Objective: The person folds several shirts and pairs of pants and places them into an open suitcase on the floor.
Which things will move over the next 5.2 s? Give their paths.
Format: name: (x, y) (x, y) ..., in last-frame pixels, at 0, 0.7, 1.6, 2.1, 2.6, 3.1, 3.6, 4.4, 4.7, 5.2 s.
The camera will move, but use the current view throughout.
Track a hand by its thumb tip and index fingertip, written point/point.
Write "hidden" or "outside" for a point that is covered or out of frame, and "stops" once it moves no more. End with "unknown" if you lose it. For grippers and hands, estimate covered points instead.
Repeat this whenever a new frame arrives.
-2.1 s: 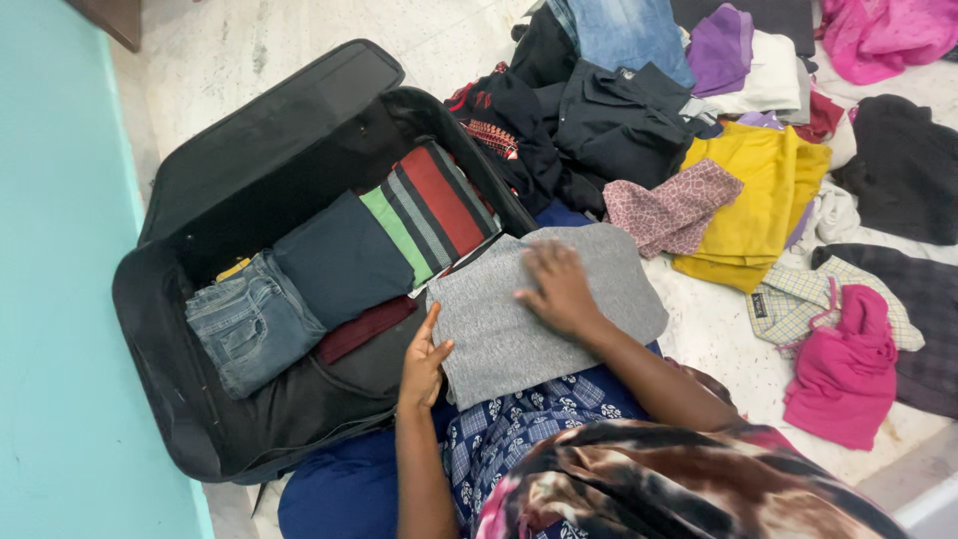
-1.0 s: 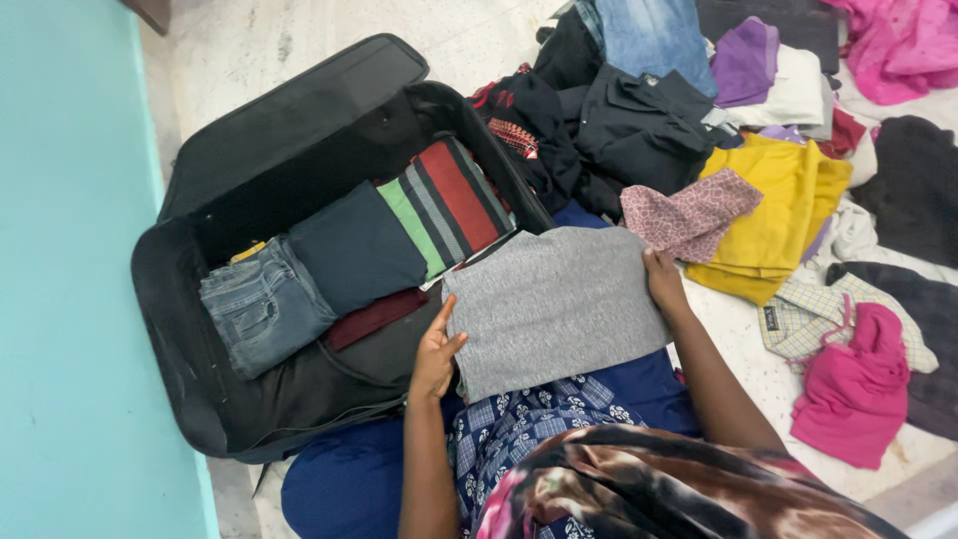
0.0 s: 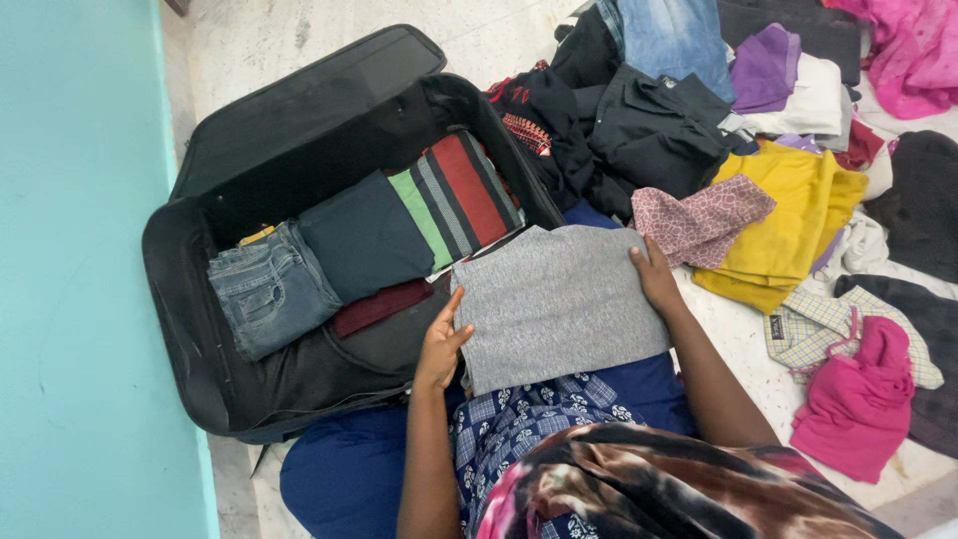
gray heathered garment: (560, 308) (565, 305) (562, 306) (557, 304) (560, 305) (565, 305) (582, 298) (604, 291) (620, 331) (555, 296)
right hand: (633, 250)/(647, 234) (666, 262)/(644, 270) (528, 304)/(540, 259) (598, 262)/(616, 230) (661, 266)/(645, 274) (671, 292)/(653, 299) (720, 283)/(700, 265) (773, 245)/(774, 232) (816, 251)/(830, 229) (654, 261)/(650, 259)

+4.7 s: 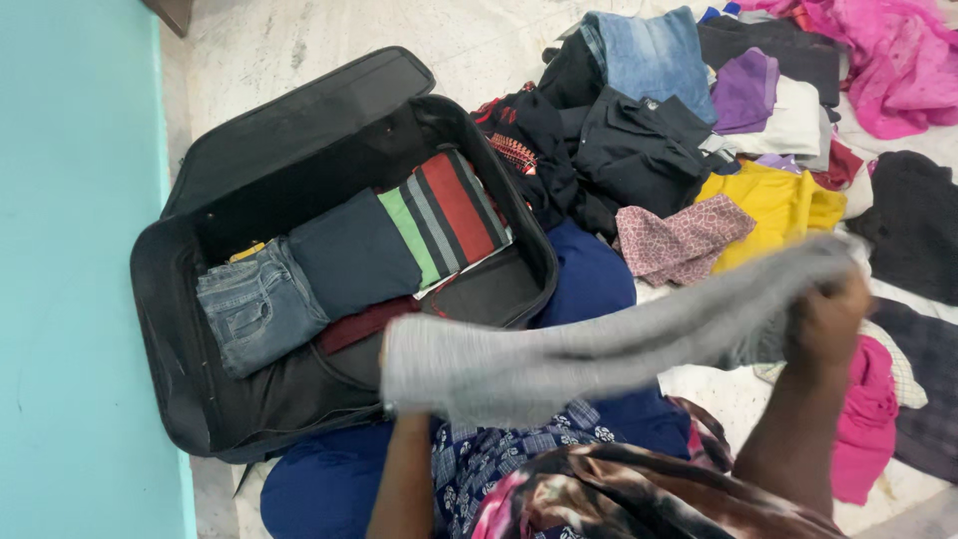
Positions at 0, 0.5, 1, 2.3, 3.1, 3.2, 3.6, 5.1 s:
gray heathered garment: (606, 349) (544, 313) (543, 314) (521, 315) (587, 331) (583, 332) (579, 342) (590, 322)
left hand: (423, 323)/(421, 310) (431, 323)/(436, 316) (443, 332)/(437, 309) (399, 326)/(403, 301) (548, 319)/(549, 287) (531, 325)/(514, 277) (536, 351)/(550, 277) (564, 265)/(525, 224)
right hand: (795, 271)/(808, 250) (642, 279)/(638, 277) (497, 328)/(506, 290) (522, 317)/(534, 274) (626, 293)/(603, 288) (601, 307)/(601, 287) (591, 357)/(581, 343) (629, 304)/(649, 278)

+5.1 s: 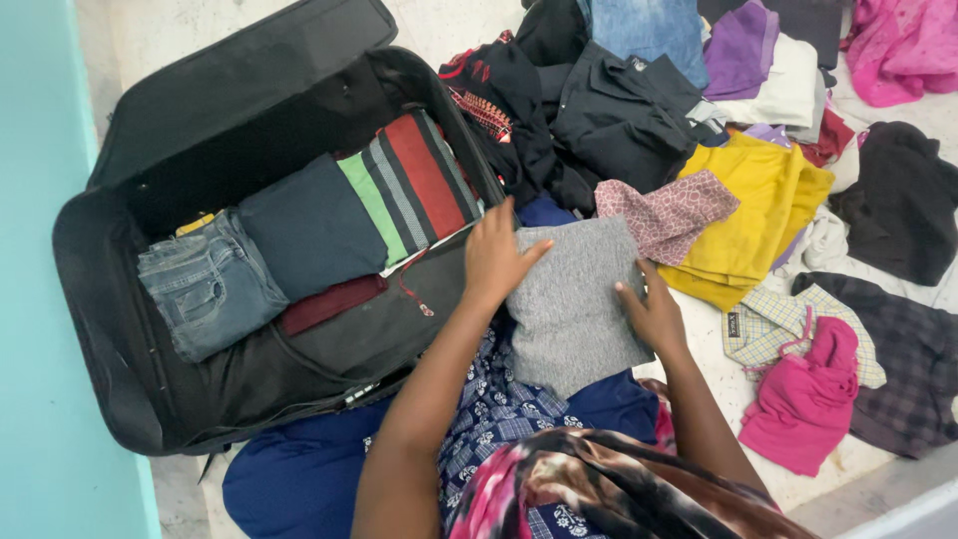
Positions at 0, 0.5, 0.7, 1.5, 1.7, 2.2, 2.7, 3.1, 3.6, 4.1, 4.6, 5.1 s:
gray heathered garment: (578, 305) (589, 299) (586, 307) (587, 308) (589, 306) (586, 311) (745, 208) (562, 284) (547, 293) (548, 295) (563, 297) (500, 294)
left hand: (553, 247)/(511, 201) (546, 265)/(514, 253) (549, 269)/(520, 254) (537, 270)/(520, 255) (535, 272)/(520, 257) (532, 274)/(521, 259) (507, 264)/(526, 260) (518, 292)/(530, 284) (520, 308)/(519, 295) (512, 316)/(514, 304) (550, 323)/(541, 290) (487, 317)/(478, 275)
right hand: (618, 286)/(639, 258) (649, 283)/(657, 261) (639, 290)/(649, 263) (625, 289)/(616, 275) (622, 291)/(624, 277) (621, 295)/(614, 274) (716, 254)/(724, 237) (574, 343)/(547, 320) (550, 283)/(551, 244) (585, 235)/(604, 209) (602, 248)/(612, 233) (567, 253)/(544, 260)

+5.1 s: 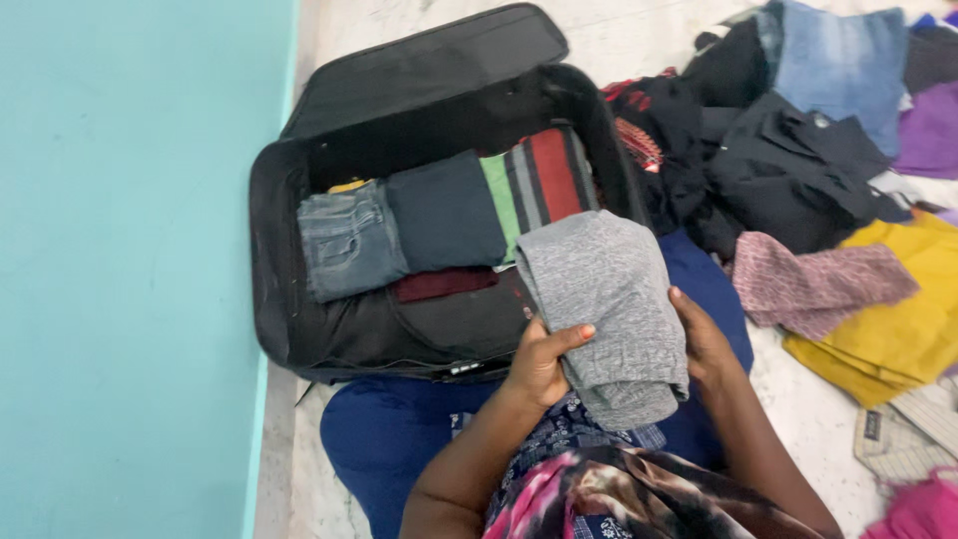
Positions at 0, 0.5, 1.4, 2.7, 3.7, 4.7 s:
gray heathered garment: (606, 311) (451, 243) (526, 170) (560, 185) stops
plain yellow shirt: (886, 317) (886, 317) (886, 317) (886, 317) (946, 300) (951, 296)
left hand: (589, 330)/(585, 289) (464, 267)/(458, 230) (541, 245)/(559, 219) (548, 289)/(546, 271) (569, 282)/(572, 271) (574, 279)/(574, 268)
right hand: (673, 289)/(644, 291) (569, 298)/(581, 271) (557, 290)/(570, 275) (678, 284)/(696, 270) (893, 315)/(956, 333) (895, 297)/(910, 297)

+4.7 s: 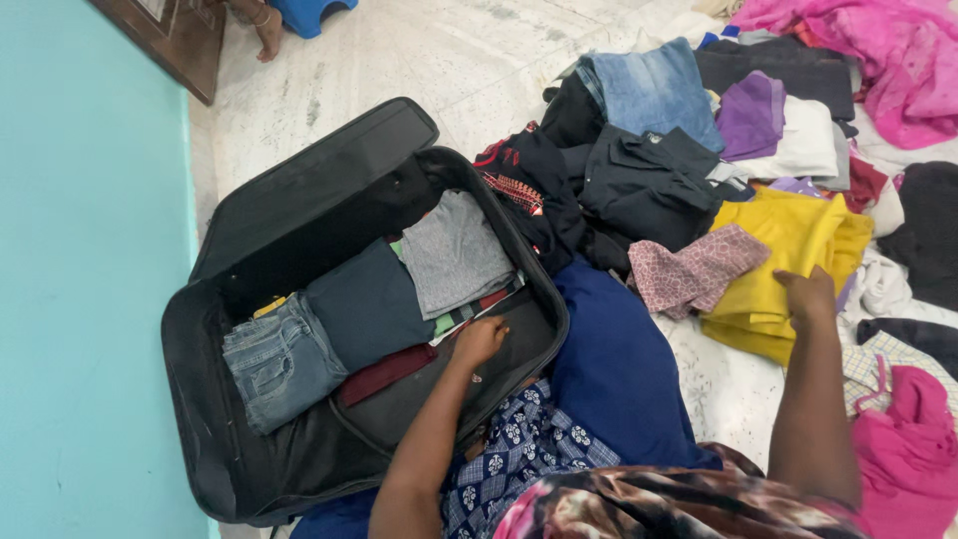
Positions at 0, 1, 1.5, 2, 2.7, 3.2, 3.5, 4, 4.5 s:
plain yellow shirt: (775, 273) (734, 266) (555, 358) (534, 360) (537, 353) (540, 349) (550, 350) (521, 362) (504, 363)
left hand: (506, 330)/(503, 319) (540, 359)/(547, 340) (453, 360)/(497, 349) (468, 370)/(460, 345) (460, 372)/(455, 351) (461, 373)/(458, 349) (451, 371)/(431, 345) (374, 401)/(393, 374) (340, 420)/(366, 381)
right hand: (774, 268)/(787, 264) (770, 283)/(764, 259) (503, 515)/(490, 472) (582, 355)/(586, 316) (627, 260)/(635, 245) (540, 366)/(540, 345) (528, 365)/(524, 345) (471, 348)/(452, 330) (480, 468)/(458, 421)

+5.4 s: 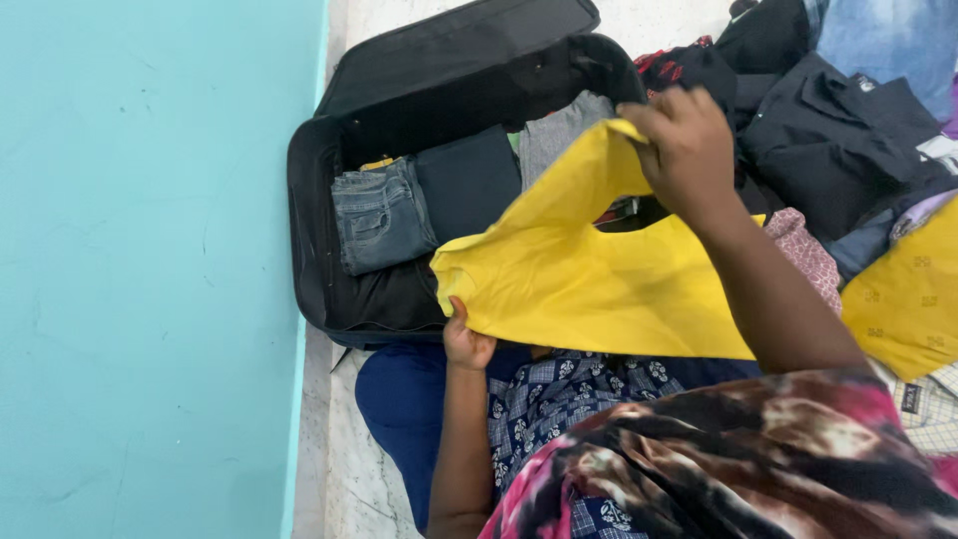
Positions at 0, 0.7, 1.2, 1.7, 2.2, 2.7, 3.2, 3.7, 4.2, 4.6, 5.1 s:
plain yellow shirt: (599, 269) (559, 258) (561, 267) (584, 268) (580, 321) (624, 315) (629, 314) (625, 305) (625, 305) (622, 312) (624, 320)
left hand: (450, 298)/(476, 275) (453, 348)/(453, 298) (463, 290)/(434, 265) (493, 242)/(484, 222) (477, 304)/(479, 293) (482, 320)/(483, 304) (470, 326)/(470, 316) (460, 313)/(390, 271) (450, 313)/(435, 301) (453, 318)/(436, 308) (452, 325)/(435, 314)
right hand: (635, 131)/(624, 114) (525, 82)/(530, 66) (507, 122)/(499, 106) (536, 127)/(515, 112) (464, 184)/(467, 151) (554, 268)/(551, 258) (565, 279)/(538, 237) (589, 267)/(580, 248) (598, 281)/(589, 260) (588, 273)/(581, 256) (575, 304)/(556, 254)

